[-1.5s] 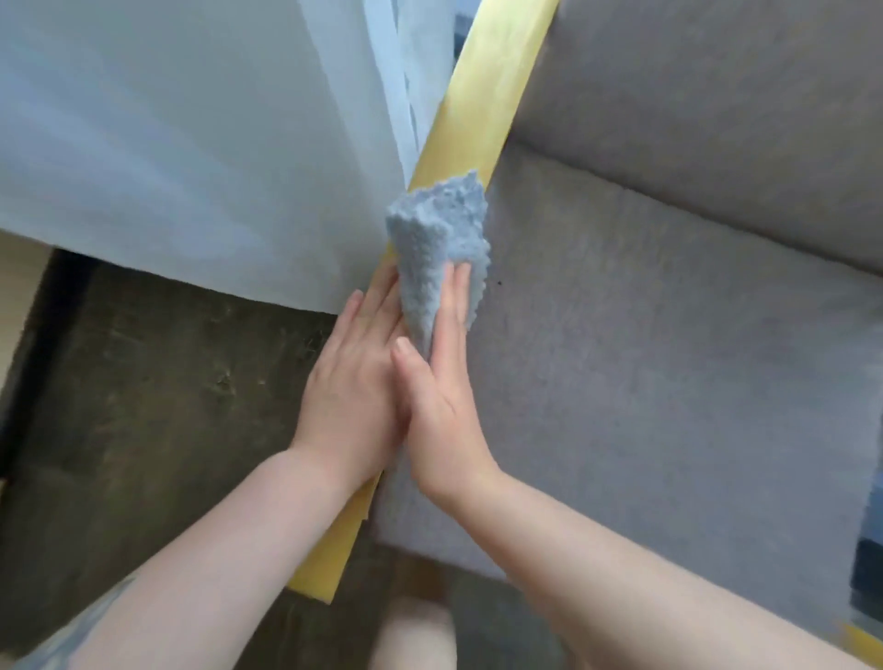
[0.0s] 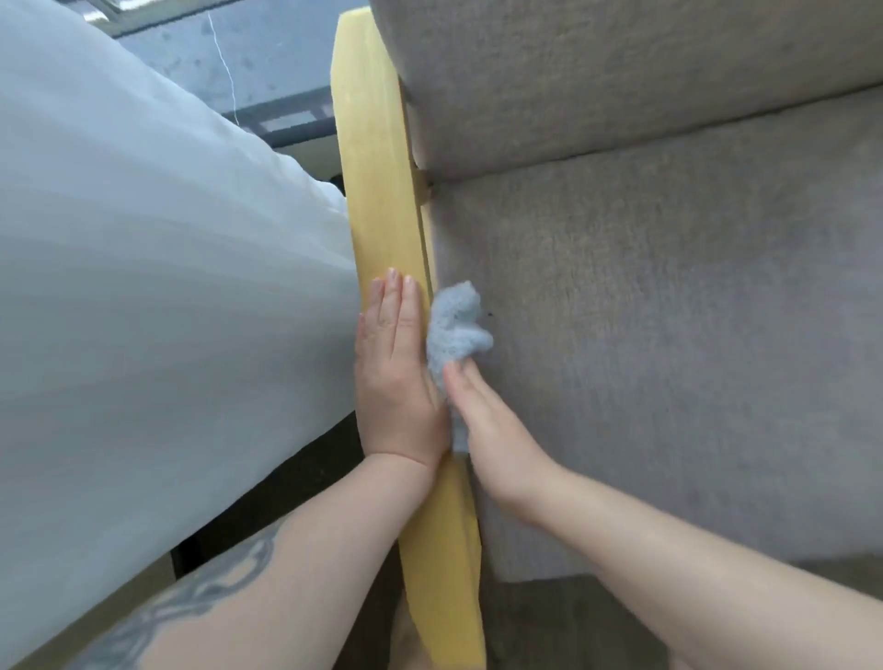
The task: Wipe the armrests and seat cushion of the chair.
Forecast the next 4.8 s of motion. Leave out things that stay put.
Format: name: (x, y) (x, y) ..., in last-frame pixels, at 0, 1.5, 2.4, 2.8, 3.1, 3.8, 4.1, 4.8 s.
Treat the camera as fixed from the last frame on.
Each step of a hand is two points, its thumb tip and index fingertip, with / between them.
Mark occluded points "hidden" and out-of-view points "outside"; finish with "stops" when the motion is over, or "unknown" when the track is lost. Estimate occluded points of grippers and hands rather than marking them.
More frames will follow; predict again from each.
light blue cleaning cloth: (457, 336) (492, 523) (469, 514) (446, 398) (439, 378) (452, 262) (427, 174) (470, 436)
left hand: (437, 324)/(406, 278) (451, 541)/(434, 476) (421, 227)/(411, 162) (406, 191)/(392, 127) (402, 188)/(395, 129) (375, 199)/(368, 139) (396, 188)/(370, 139) (402, 342)/(395, 276)
right hand: (440, 351)/(433, 311) (493, 562)/(482, 520) (447, 555)/(452, 500) (421, 455)/(442, 387) (422, 438)/(446, 361) (425, 307)/(422, 250) (405, 216)/(404, 185) (444, 472)/(443, 430)

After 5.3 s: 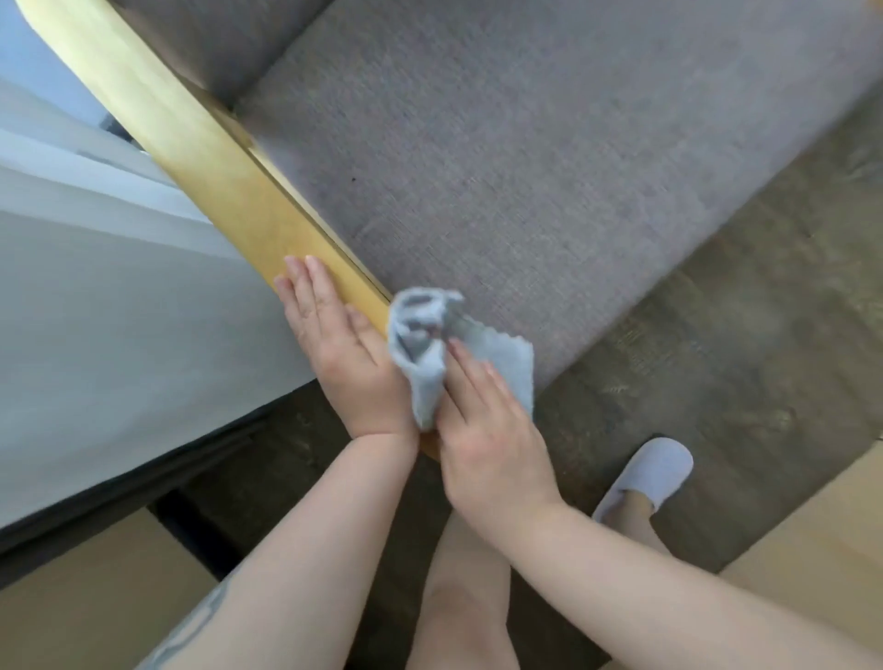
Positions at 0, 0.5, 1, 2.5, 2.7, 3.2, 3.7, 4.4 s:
light blue cleaning cloth: (448, 352) (498, 424) (526, 282) (851, 23) (702, 134) outside (573, 160) (446, 245)
left hand: (343, 302)/(311, 261) (407, 331)/(341, 285) (473, 304)/(430, 284) (588, 213)/(533, 208) (626, 186)/(574, 180) (651, 177)/(597, 162) (524, 223)/(473, 200) (435, 297)/(379, 311)
right hand: (449, 418)/(433, 359) (511, 463)/(473, 448) (551, 364)/(510, 344) (823, 113)/(808, 77) (762, 172)/(717, 146) (768, 36)/outside (636, 176)/(584, 172) (503, 250)/(460, 259)

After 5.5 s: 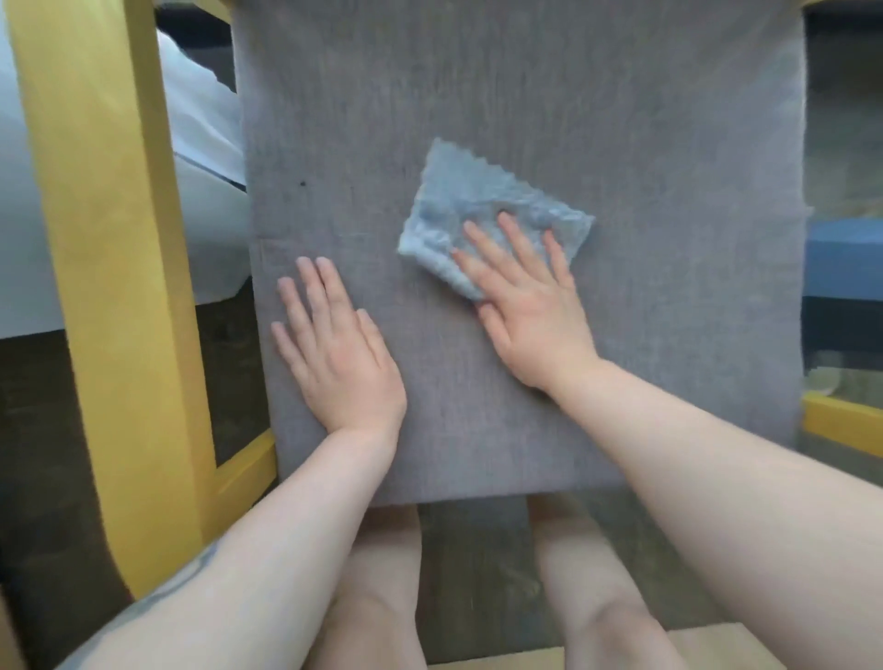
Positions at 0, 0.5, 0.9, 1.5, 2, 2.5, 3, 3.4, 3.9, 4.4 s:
light blue cleaning cloth: (487, 221) (661, 255) (714, 233) (594, 104) (334, 119) (434, 30) (668, 89) (726, 221) outside outside
left hand: (352, 318)/(312, 267) (562, 306)/(533, 248) (646, 267)/(625, 209) (503, 220)/(477, 166) (304, 203)/(258, 166) (403, 84)/(365, 19) (569, 112)/(562, 44) (665, 159)/(668, 98) outside outside
right hand: (484, 294)/(457, 241) (617, 324)/(612, 273) (680, 310)/(666, 256) (546, 172)/(541, 117) (377, 179)/(323, 152) (426, 99)/(403, 72) (666, 163)/(641, 126) (722, 274)/(688, 234) outside outside

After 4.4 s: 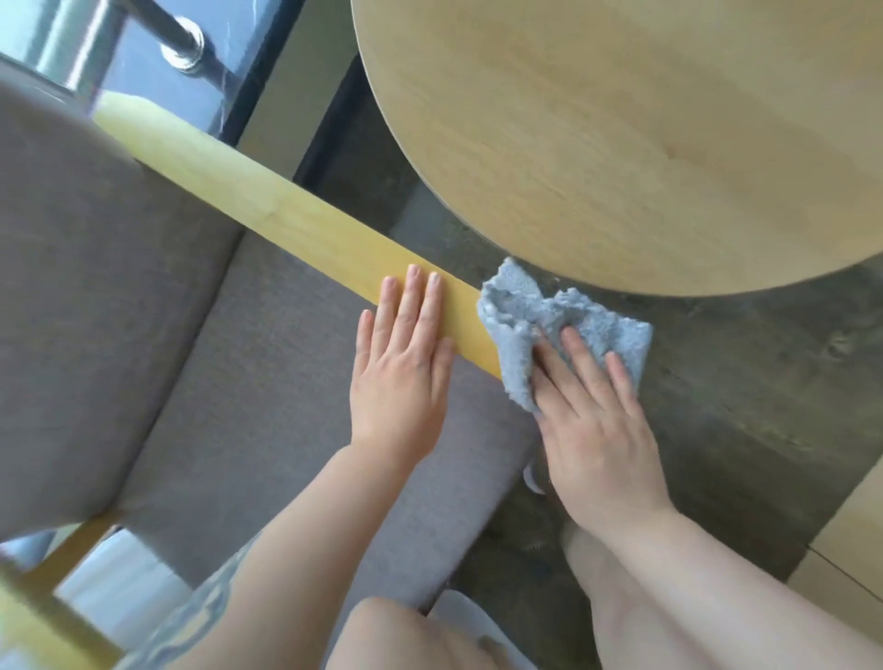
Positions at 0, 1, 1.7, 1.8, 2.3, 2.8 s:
light blue cleaning cloth: (559, 336) (485, 313) (544, 330) (518, 285) (408, 265) (339, 183)
left hand: (444, 335)/(429, 274) (382, 315)/(390, 258) (390, 290)/(376, 230) (362, 269)/(349, 211) (335, 248)/(301, 194) (235, 204)/(192, 161)
right hand: (549, 407)/(531, 346) (453, 379)/(456, 322) (493, 390)/(504, 336) (458, 323)/(487, 276) (380, 327)/(373, 276) (324, 226)/(342, 179)

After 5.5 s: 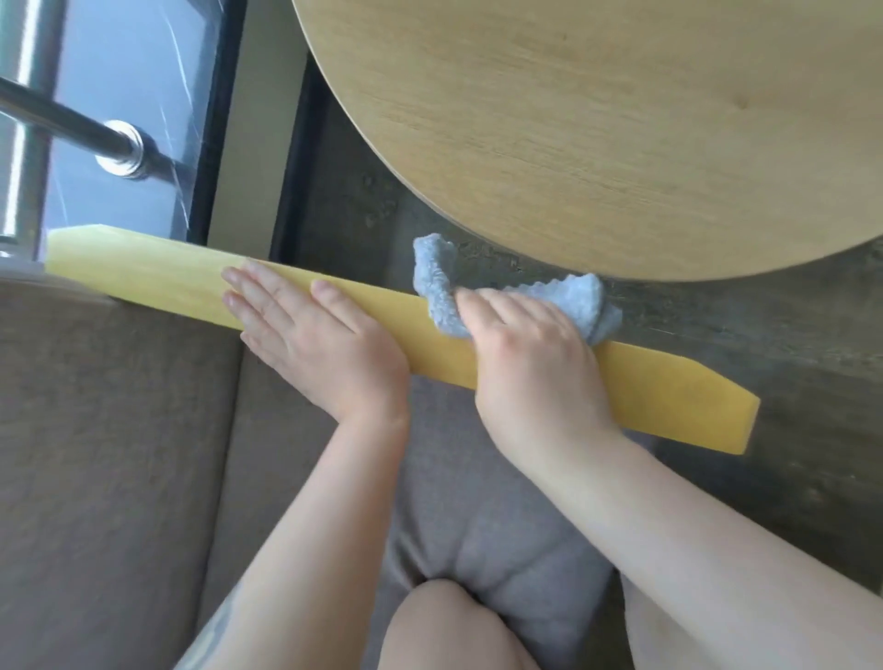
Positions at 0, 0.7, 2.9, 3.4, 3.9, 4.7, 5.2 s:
light blue cleaning cloth: (513, 298) (550, 306) hidden outside outside outside outside
left hand: (295, 290)/(226, 270) (378, 313)/(309, 272) unknown
right hand: (500, 337)/(471, 309) (489, 341)/(488, 296) unknown

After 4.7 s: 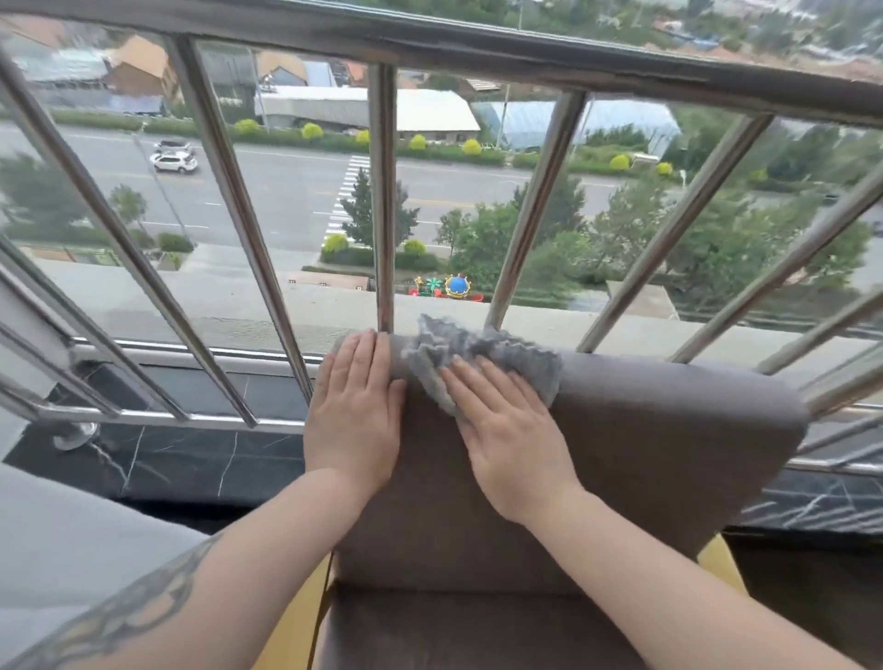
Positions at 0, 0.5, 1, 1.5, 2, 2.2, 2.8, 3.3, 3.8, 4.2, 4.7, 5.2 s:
light blue cleaning cloth: (480, 362) (571, 362) (695, 378) (762, 400) (752, 468) (785, 447) (827, 405) (784, 450) (783, 441) (780, 441) (799, 421) (710, 385)
left hand: (394, 379)/(379, 338) (510, 409)/(504, 360) (557, 399)/(552, 358) (679, 421)/(685, 379) (788, 424)/(805, 389) (793, 427)/(799, 385) (785, 417)/(757, 391) (793, 422)/(794, 388) (787, 420)/(791, 387) (786, 418)/(795, 386) (783, 418)/(782, 383) (483, 402)/(477, 355)
right hand: (469, 413)/(453, 370) (530, 388)/(529, 357) (667, 410)/(660, 377) (714, 431)/(707, 388) (759, 480)/(730, 468) (782, 465)/(765, 442) (818, 426)/(808, 394) (797, 459)/(761, 444) (781, 462)/(754, 447) (781, 465)/(756, 445) (800, 443)/(767, 437) (655, 398)/(649, 373)

